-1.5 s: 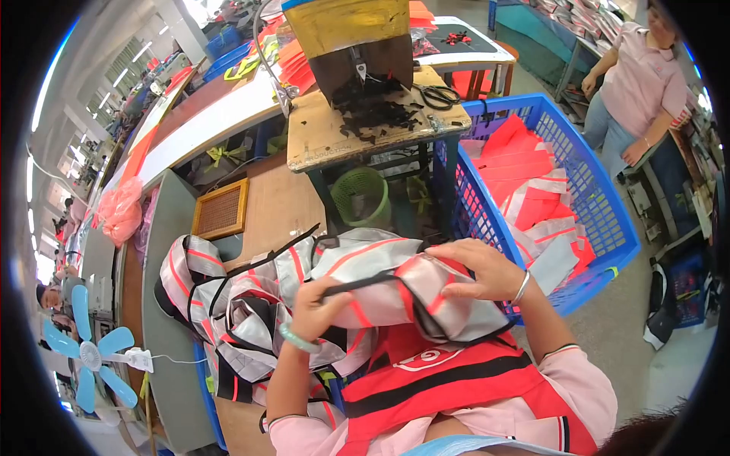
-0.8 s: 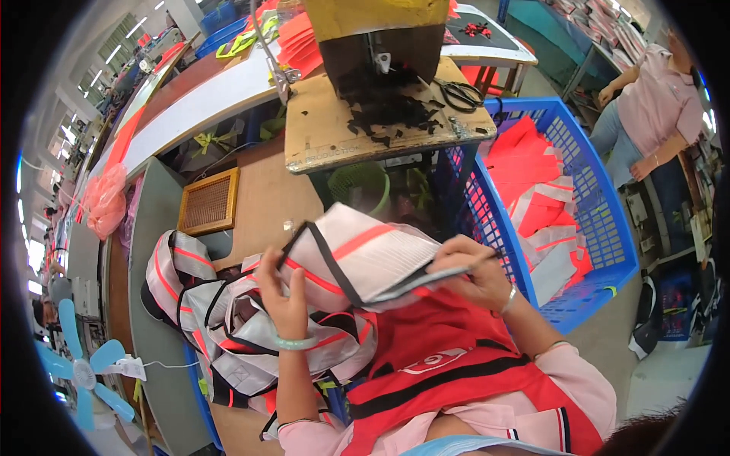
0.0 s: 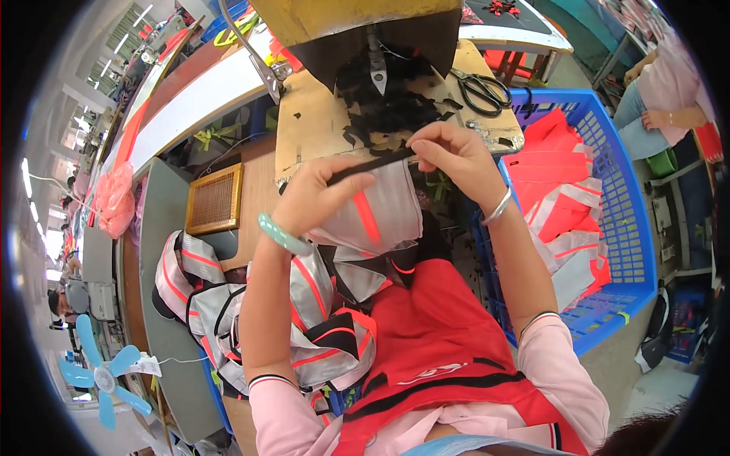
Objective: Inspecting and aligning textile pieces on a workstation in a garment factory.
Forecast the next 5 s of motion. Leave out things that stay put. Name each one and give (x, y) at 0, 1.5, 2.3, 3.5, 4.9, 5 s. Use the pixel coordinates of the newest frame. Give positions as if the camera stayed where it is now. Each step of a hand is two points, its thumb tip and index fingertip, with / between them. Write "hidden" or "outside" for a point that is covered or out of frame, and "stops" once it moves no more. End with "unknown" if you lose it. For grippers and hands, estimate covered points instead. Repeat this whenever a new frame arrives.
grey and neon-red vest panel with black trim: (371, 211) (369, 180) (420, 245) (428, 192) (449, 257) (462, 255)
grey and neon-red vest panel with black trim: hidden hidden hidden (346, 194) (379, 249) (384, 248)
left hand: (368, 183)/(366, 172) (358, 125)/(362, 120) (377, 244)/(374, 235) (373, 124)/(369, 125) (416, 209)/(412, 203) (394, 236)/(387, 225)
right hand: (418, 146)/(412, 146) (398, 100)/(399, 110) (467, 221)/(465, 197) (403, 125)/(403, 126) (431, 225)/(430, 215) (443, 217)/(444, 202)

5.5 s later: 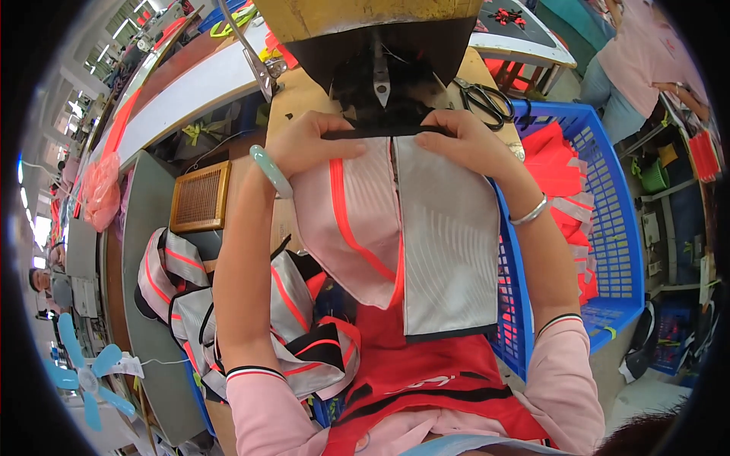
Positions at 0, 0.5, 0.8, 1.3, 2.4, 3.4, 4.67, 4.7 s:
grey and neon-red vest panel with black trim: (447, 237) (453, 222) (471, 211) (508, 279) (423, 222) (461, 326) (475, 318) (472, 312)
grey and neon-red vest panel with black trim: (348, 217) (345, 202) (341, 192) (438, 233) (340, 199) (371, 300) (372, 248) (369, 241)
left hand: (359, 148)/(352, 142) (352, 128)/(351, 126) (337, 121)/(337, 122) (452, 264)/(447, 274) (348, 130)/(338, 133) (420, 254)/(420, 239) (387, 261)/(390, 233) (381, 243)/(382, 217)
right hand: (423, 141)/(428, 141) (409, 116)/(415, 117) (456, 93)/(457, 93) (414, 301)/(419, 284) (399, 130)/(406, 127) (401, 297)/(378, 221) (459, 249)/(457, 229) (449, 237)/(450, 218)

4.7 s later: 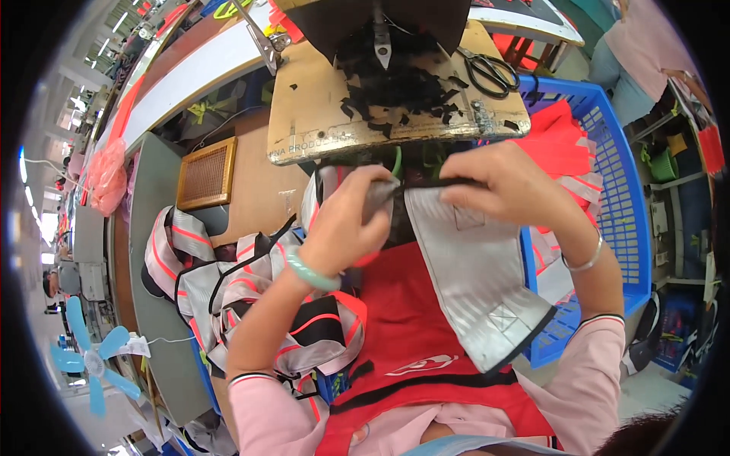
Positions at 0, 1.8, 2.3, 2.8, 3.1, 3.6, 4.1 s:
grey and neon-red vest panel with black trim: (477, 274) hidden (558, 184) stops
grey and neon-red vest panel with black trim: (371, 203) (381, 215) (389, 240) (401, 252) (461, 226) (425, 156) (417, 143)
grey and neon-red vest panel with black trim: hidden hidden hidden hidden (376, 279) (346, 204) (338, 178)
left hand: (384, 205)/(384, 178) (394, 171)/(394, 162) (456, 187)/(448, 174) (425, 222)/(421, 216) (401, 234)/(393, 211) (378, 120)/(377, 113) (372, 86)/(374, 83)

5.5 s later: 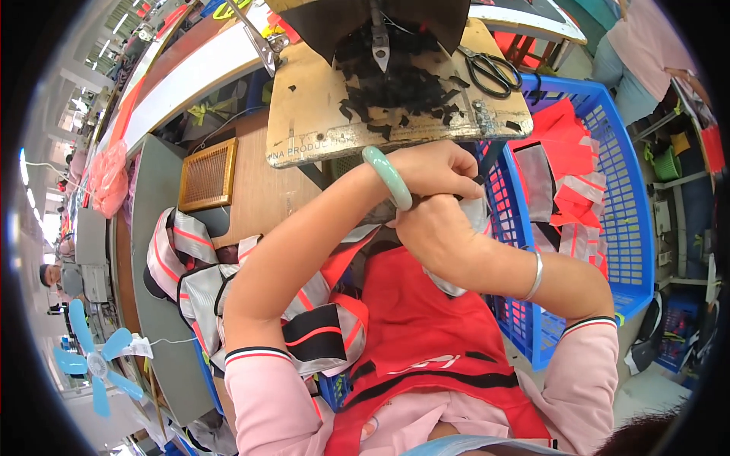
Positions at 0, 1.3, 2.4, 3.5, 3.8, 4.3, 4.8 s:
grey and neon-red vest panel with black trim: (462, 245) (404, 151) (463, 274) (439, 169) (441, 159) (454, 262) (479, 255)
grey and neon-red vest panel with black trim: (348, 251) (343, 138) (335, 232) (344, 162) (344, 156) (337, 259) (337, 252)
left hand: (478, 192)/(459, 191) (344, 91)/(344, 97) (403, 212)/(403, 198) (352, 91)/(348, 95) (348, 82)/(349, 88) (433, 191)/(430, 169) (386, 205)/(381, 193)
right hand: (416, 226)/(414, 212) (401, 90)/(406, 89) (435, 215)/(428, 182) (403, 97)/(411, 77) (409, 83)/(415, 65) (416, 221)/(396, 135) (465, 212)/(472, 190)

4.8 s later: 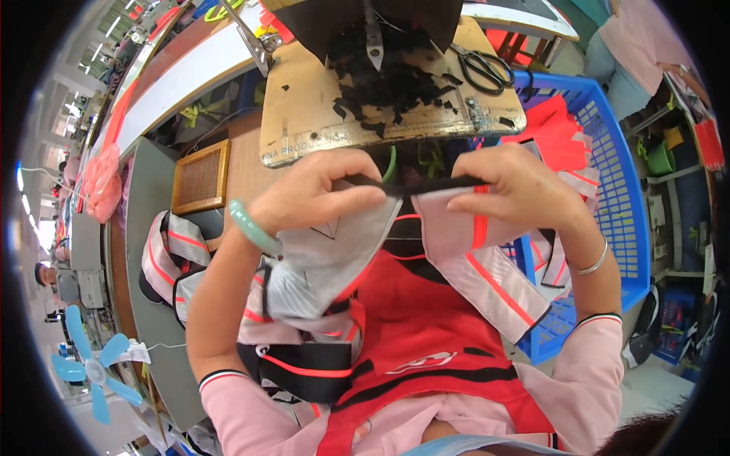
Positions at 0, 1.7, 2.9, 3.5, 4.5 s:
grey and neon-red vest panel with black trim: (473, 251) hidden (513, 214) stops
grey and neon-red vest panel with black trim: (331, 251) (383, 234) (413, 156) (440, 196) (369, 230)
left hand: (379, 203)/(374, 191) (425, 178)/(415, 171) (366, 77)/(361, 83) (388, 231)/(387, 220) (321, 196)/(307, 206)

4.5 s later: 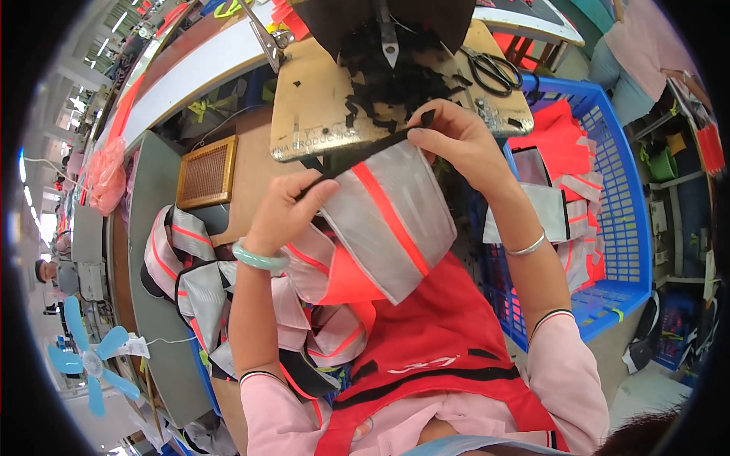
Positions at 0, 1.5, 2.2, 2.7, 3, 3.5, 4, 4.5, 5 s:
grey and neon-red vest panel with black trim: (382, 222) (417, 235) (453, 168) (454, 153) (393, 228) (454, 232) (430, 171) (421, 147) (422, 143)
grey and neon-red vest panel with black trim: hidden (346, 249) (347, 165) (345, 141) (333, 204) (402, 237) (361, 160) (349, 134) (349, 131)
left hand: (335, 187)/(319, 197) (383, 184)/(381, 181) (366, 96)/(363, 98) (358, 73)/(360, 77) (405, 169)/(398, 166) (415, 217)/(415, 203) (375, 113)/(372, 111) (369, 86)/(365, 86) (367, 79)/(361, 75)
right hand: (415, 135)/(411, 125) (399, 197)/(396, 167) (421, 89)/(430, 89) (419, 67)/(427, 72) (409, 202)/(414, 180) (442, 197)/(445, 187) (422, 107)/(430, 102) (405, 80)/(411, 79) (406, 72)/(411, 75)

